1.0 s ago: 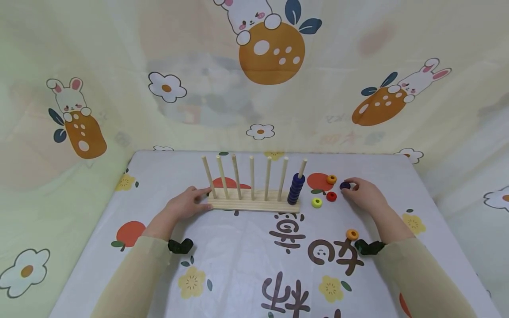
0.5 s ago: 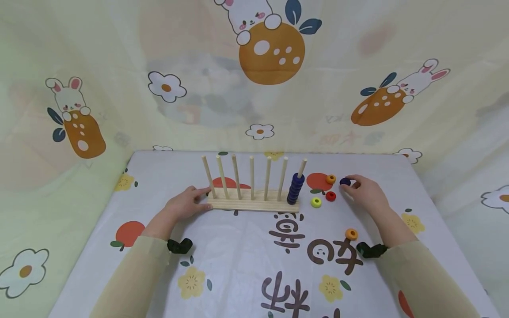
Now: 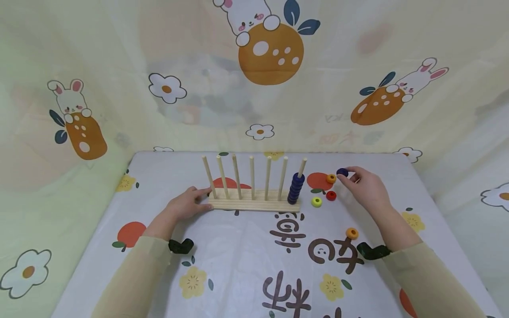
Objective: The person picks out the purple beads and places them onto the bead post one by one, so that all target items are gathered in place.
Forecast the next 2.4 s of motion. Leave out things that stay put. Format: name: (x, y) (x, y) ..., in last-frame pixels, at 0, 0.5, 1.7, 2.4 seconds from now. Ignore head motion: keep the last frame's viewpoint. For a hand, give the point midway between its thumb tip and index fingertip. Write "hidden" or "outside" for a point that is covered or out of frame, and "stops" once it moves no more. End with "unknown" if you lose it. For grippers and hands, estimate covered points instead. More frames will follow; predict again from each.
purple bead: (342, 173) (331, 164) (305, 159) (300, 173)
right hand: (346, 173) (336, 165) (309, 159) (310, 161)

